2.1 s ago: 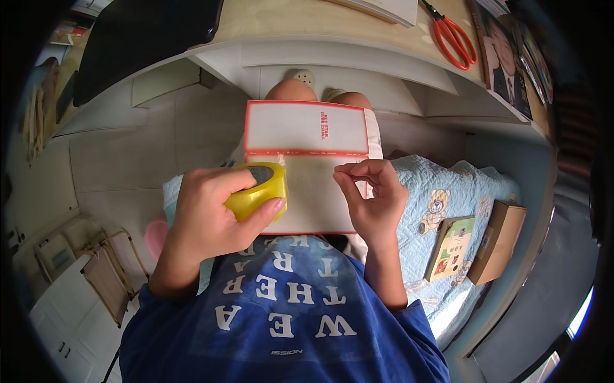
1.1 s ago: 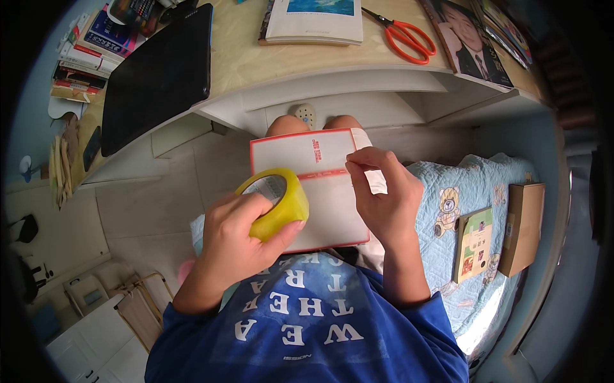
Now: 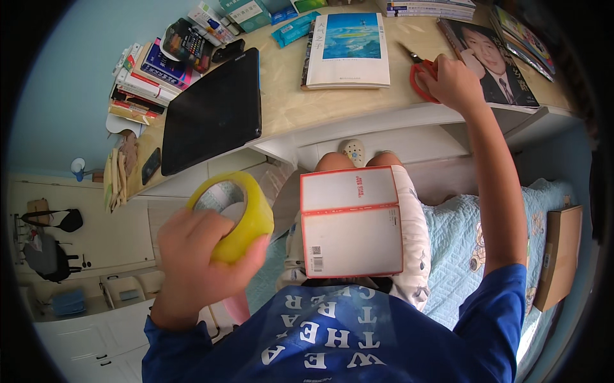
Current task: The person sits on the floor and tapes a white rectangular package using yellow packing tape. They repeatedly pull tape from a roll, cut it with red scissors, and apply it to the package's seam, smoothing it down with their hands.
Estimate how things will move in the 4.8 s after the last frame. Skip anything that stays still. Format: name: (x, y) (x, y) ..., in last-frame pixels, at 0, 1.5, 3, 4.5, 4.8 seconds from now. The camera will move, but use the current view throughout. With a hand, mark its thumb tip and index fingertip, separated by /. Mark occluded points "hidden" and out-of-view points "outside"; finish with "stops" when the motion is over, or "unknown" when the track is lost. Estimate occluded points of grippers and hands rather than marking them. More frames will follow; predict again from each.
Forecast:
yellow packing tape roll: (230, 216) (264, 225) (273, 228) stops
red-handled scissors: (422, 71) (341, 265) (337, 256) stops
left hand: (257, 240)/(232, 237) (272, 257)/(244, 245) (292, 275)/(253, 255) (280, 262)/(250, 254) (285, 260)/(254, 252)
right hand: (424, 76)/(440, 75) (320, 316)/(323, 248) (314, 276)/(342, 246) (310, 270)/(336, 248) (313, 269)/(342, 251)

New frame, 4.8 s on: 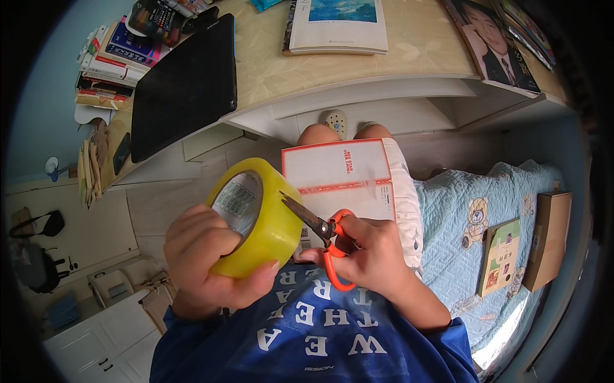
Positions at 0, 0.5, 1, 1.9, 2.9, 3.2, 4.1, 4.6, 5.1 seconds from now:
yellow packing tape roll: (253, 217) (256, 216) (231, 204) (281, 219) (271, 228) (263, 220) (191, 90) (189, 104) (189, 104)
red-handled scissors: (332, 239) (333, 236) (339, 230) (436, 53) stops
clear strip of tape: hidden hidden hidden hidden (339, 208) (334, 203) (411, 180) (340, 201) (329, 194)
left hand: (274, 258)/(237, 250) (277, 257)/(241, 248) (246, 243)/(214, 239) (256, 261)/(246, 235) (259, 272)/(240, 249) (261, 264)/(236, 245) (210, 91)/(191, 95) (301, 201)/(300, 201) (300, 192)/(297, 192)
right hand: (306, 260)/(336, 237) (309, 256)/(343, 236) (317, 250)/(348, 226) (456, 62)/(448, 44) (357, 195)/(359, 189) (359, 196)/(364, 191) (425, 177)/(429, 177) (376, 196)/(380, 197) (357, 188)/(362, 191)

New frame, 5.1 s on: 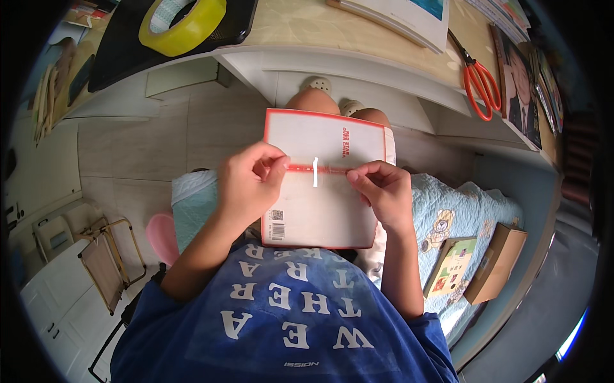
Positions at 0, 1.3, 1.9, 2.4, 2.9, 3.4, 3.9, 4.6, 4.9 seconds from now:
left hand: (286, 161)/(281, 160) (284, 168)/(282, 169) (285, 171)/(283, 172) (294, 183)/(292, 162) (313, 221)/(306, 167) (317, 226)/(303, 168) unknown
right hand: (349, 173)/(352, 176) (341, 170)/(344, 172) (340, 171)/(342, 173) (339, 171)/(341, 173) (338, 170)/(340, 173) (337, 172)/(341, 171) (338, 172)/(345, 171) (351, 193)/(364, 193) (285, 229)/(302, 185)

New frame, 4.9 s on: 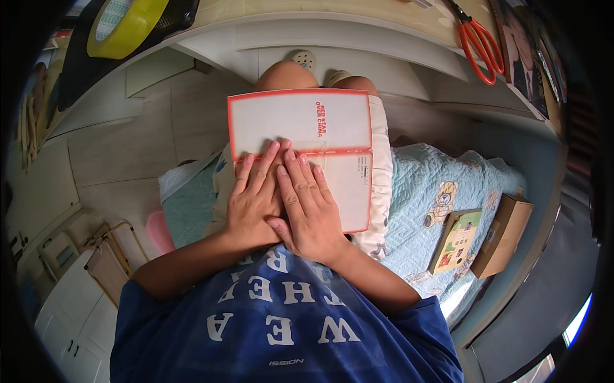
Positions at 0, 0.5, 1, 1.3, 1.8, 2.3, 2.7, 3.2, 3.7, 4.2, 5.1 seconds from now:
white book with red border: (301, 157) (301, 157) (301, 157) (303, 166) (304, 179) (307, 182) (307, 173) (301, 163) (301, 165) (303, 167) hidden
clear strip of tape: (298, 156) (298, 156) (298, 156) (298, 163) (300, 179) (304, 182) (304, 173) (297, 163) (296, 165) (299, 166) hidden
left hand: (296, 201)/(292, 154) (295, 204)/(287, 159) (261, 162)/(212, 122) (240, 163)/(211, 127) (252, 204)/(251, 170) (231, 204)/(262, 162) (247, 137)/(289, 127) (300, 147)/(301, 113) (284, 107)/(305, 101) (265, 111)/(308, 98) unknown
right hand: (270, 220)/(283, 169) (270, 226)/(288, 169) (378, 139)/(384, 126) (367, 152)/(378, 132) (364, 177)/(362, 162) (342, 195)/(348, 169) (379, 189)/(405, 172) (279, 231)/(308, 180) (273, 235)/(297, 182) (285, 230)/(321, 181) (270, 239)/(273, 192)

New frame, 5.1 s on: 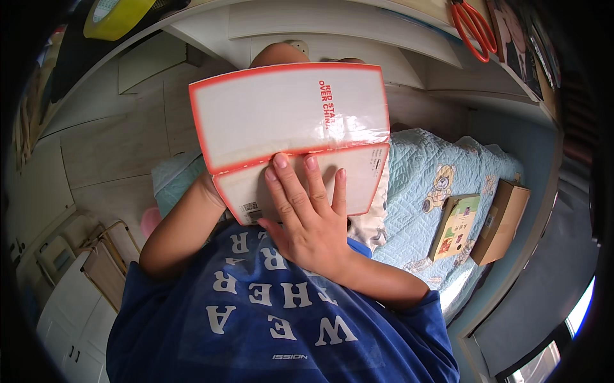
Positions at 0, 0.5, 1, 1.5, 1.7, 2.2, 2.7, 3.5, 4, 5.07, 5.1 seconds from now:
right hand: (267, 223)/(269, 171) (282, 219)/(315, 168) (276, 218)/(324, 159) (262, 216)/(308, 149) (249, 216)/(293, 143) (252, 204)/(294, 130) (334, 170)/(383, 125) (294, 183)/(312, 122) (290, 179)/(306, 124) (386, 146)/(402, 122) (385, 145)/(400, 123)

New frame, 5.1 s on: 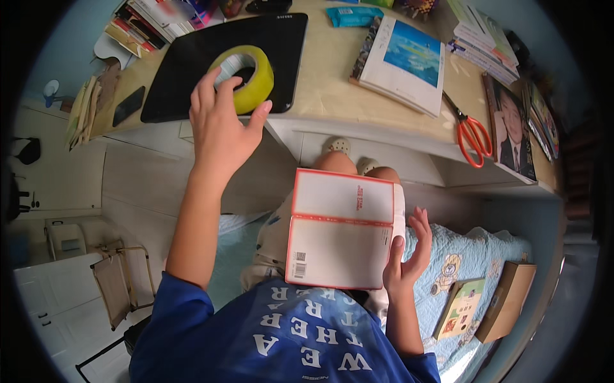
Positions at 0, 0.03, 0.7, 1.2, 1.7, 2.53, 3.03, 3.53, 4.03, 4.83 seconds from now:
yellow packing tape roll: (242, 79) (242, 79) (351, 231) (332, 246) (330, 267) (318, 269) (313, 253) (295, 255) (278, 261) (270, 263)
red-handled scissors: (469, 130) (469, 130) (469, 130) (469, 130) (469, 130) (469, 130) (469, 130) (469, 130) (463, 120) (360, 262)
left hand: (260, 105)/(236, 79) (257, 103)/(235, 81) (339, 287)/(324, 258) (327, 291)/(314, 272) (328, 306)/(315, 287) (316, 289)/(302, 277) (325, 265)/(307, 258) (320, 272)/(301, 262) (306, 283)/(286, 271) (282, 302)/(266, 270)
right hand: (399, 234)/(412, 217) (398, 233)/(410, 218) (376, 255)/(399, 217) (365, 262)/(372, 256) (363, 274)/(367, 273) (389, 263)/(387, 263) (374, 256)/(373, 255) (423, 236)/(426, 238) (460, 126)/(476, 127) (358, 282)/(343, 261)

